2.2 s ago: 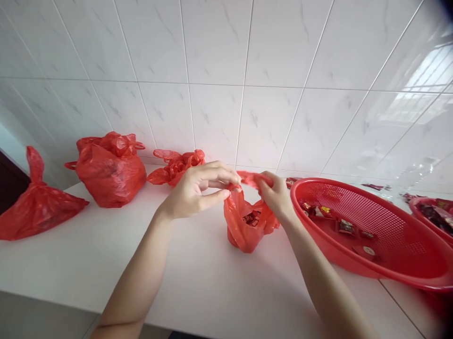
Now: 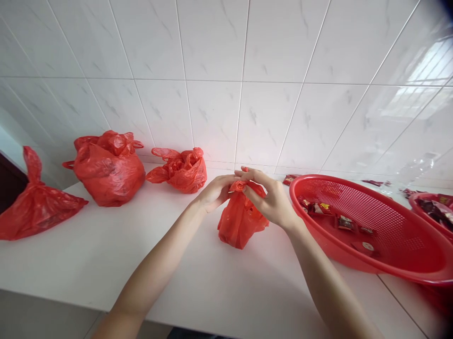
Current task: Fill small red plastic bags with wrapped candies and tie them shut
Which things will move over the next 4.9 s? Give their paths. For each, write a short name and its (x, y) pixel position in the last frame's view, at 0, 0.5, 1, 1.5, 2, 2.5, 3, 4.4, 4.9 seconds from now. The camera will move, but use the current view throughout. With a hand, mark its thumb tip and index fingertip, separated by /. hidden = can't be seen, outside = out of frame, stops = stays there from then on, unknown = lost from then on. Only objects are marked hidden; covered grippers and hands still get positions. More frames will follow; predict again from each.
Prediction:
small red plastic bag of candies: (240, 218) (228, 214) (225, 214) (242, 228) (237, 232) (165, 236) (16, 244) stops
red bag stuffed with spare plastic bags: (184, 171) (184, 171) (184, 171) (184, 171) (184, 171) (184, 171) (184, 171) (212, 181) (217, 180)
left hand: (243, 179)/(243, 187) (230, 175)/(228, 180) (222, 178)/(219, 181) (244, 176)/(246, 179) (234, 202)/(236, 210) unknown
right hand: (245, 188)/(237, 183) (244, 204)/(240, 211) (242, 219)/(241, 226) (247, 185)/(246, 186) (240, 191)/(238, 187) (272, 175)/(269, 168) (270, 177)/(265, 173) (243, 226)/(240, 203) (228, 203)/(230, 196)

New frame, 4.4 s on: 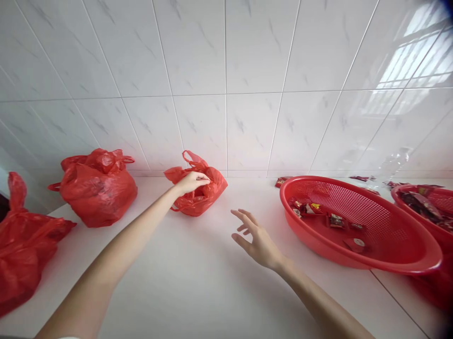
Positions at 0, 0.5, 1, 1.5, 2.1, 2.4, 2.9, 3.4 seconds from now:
red bag stuffed with spare plastic bags: (200, 193) (204, 193) (191, 199) (166, 208) (171, 188) (148, 189) stops
thin red plastic bag: hidden hidden (179, 177) (136, 172) (156, 223) (195, 197) (228, 216) (217, 227)
left hand: (210, 182)/(211, 183) (213, 188)/(214, 191) (162, 160)/(163, 164) (85, 160)/(83, 167) (125, 157)/(128, 157) (179, 169)/(178, 172) (196, 189)/(198, 189) (197, 204)/(183, 215)
right hand: (235, 235)/(231, 212) (221, 212)/(223, 204) (211, 209)/(216, 202) (194, 213)/(196, 212) (184, 196)/(189, 187) (198, 206)/(208, 183) (249, 199)/(248, 203) (255, 241)/(267, 254)

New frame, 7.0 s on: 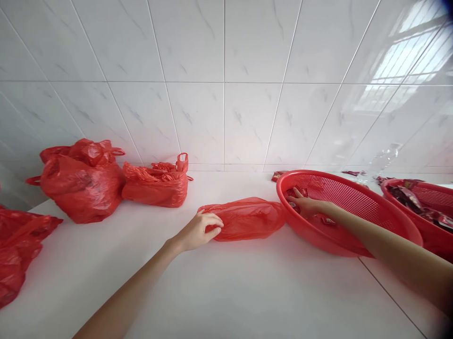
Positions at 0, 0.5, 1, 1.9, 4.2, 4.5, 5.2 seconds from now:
thin red plastic bag: (244, 218) (243, 220) (243, 219) (232, 219) (230, 217) (223, 214) (224, 217)
handful of wrapped candies: (301, 200) (300, 196) (299, 191) (225, 223) (214, 227) stops
left hand: (220, 229)/(225, 229) (219, 231)/(224, 231) (214, 225)/(220, 225) (209, 235)/(217, 205) (202, 226)/(210, 199) (194, 222)/(203, 193) (215, 237)/(226, 225)

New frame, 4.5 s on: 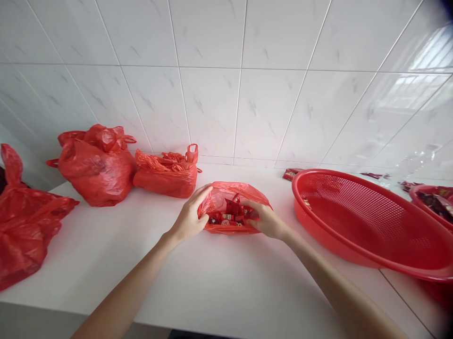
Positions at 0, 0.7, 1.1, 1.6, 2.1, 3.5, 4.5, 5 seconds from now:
red snack packets: (236, 207) (236, 207) (236, 207) (236, 205) (246, 199) (352, 220) stops
left hand: (204, 214)/(214, 186) (224, 231)/(235, 219) (222, 219)/(222, 218) (225, 220)/(226, 217) (219, 221)/(224, 211) (231, 222)/(228, 204) (210, 221)/(214, 219) (202, 215)/(206, 203)

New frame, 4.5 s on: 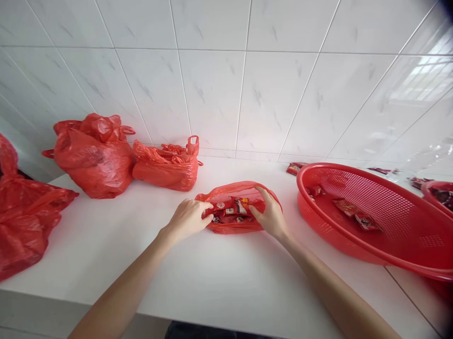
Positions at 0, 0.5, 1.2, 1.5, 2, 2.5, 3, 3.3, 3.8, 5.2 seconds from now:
thin red plastic bag: (237, 208) (234, 200) (233, 199) (234, 198) (243, 196) (240, 190) (235, 192) (236, 192) (232, 188) (244, 196)
handful of wrapped candies: (231, 211) (231, 211) (231, 211) (231, 211) (236, 202) (242, 194) (238, 199) (241, 197) hidden hidden
left hand: (211, 215)/(215, 212) (203, 209)/(207, 196) (199, 207)/(200, 179) (204, 211)/(202, 180) (211, 177)/(207, 156) (204, 172)/(207, 164) (204, 174)/(201, 155) (199, 170)/(196, 161) (189, 163)/(193, 148) (253, 147)/(251, 135)
right hand: (252, 205)/(254, 186) (258, 207)/(252, 180) (262, 210)/(248, 190) (264, 205)/(273, 175) (282, 190)/(281, 179) (283, 186)/(283, 192) (268, 195)/(272, 194) (288, 177)/(284, 187) (286, 154)/(284, 161) (280, 158)/(279, 162)

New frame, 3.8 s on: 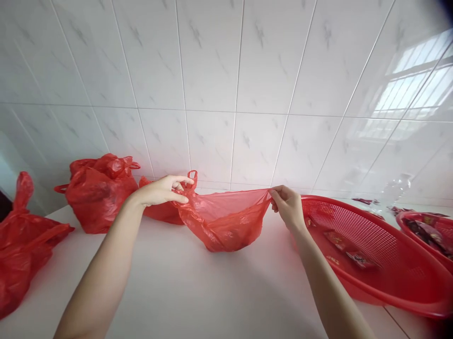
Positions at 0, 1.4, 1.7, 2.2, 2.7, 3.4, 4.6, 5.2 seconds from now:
thin red plastic bag: (226, 221) (235, 229) (239, 234) (243, 226) (250, 235) (246, 244) (243, 232) (239, 231)
left hand: (190, 199)/(193, 185) (240, 189)/(239, 178) (264, 206)/(261, 202) (254, 193)/(254, 188) (248, 201)/(260, 188) (265, 198)/(272, 190) (238, 210)/(241, 207) (244, 204)/(246, 210)
right hand: (270, 190)/(270, 196) (264, 195)/(264, 198) (262, 194)/(262, 197) (266, 193)/(256, 195) (249, 200)/(253, 208) (248, 199)/(239, 205) (247, 200)/(241, 208) (250, 198)/(242, 198)

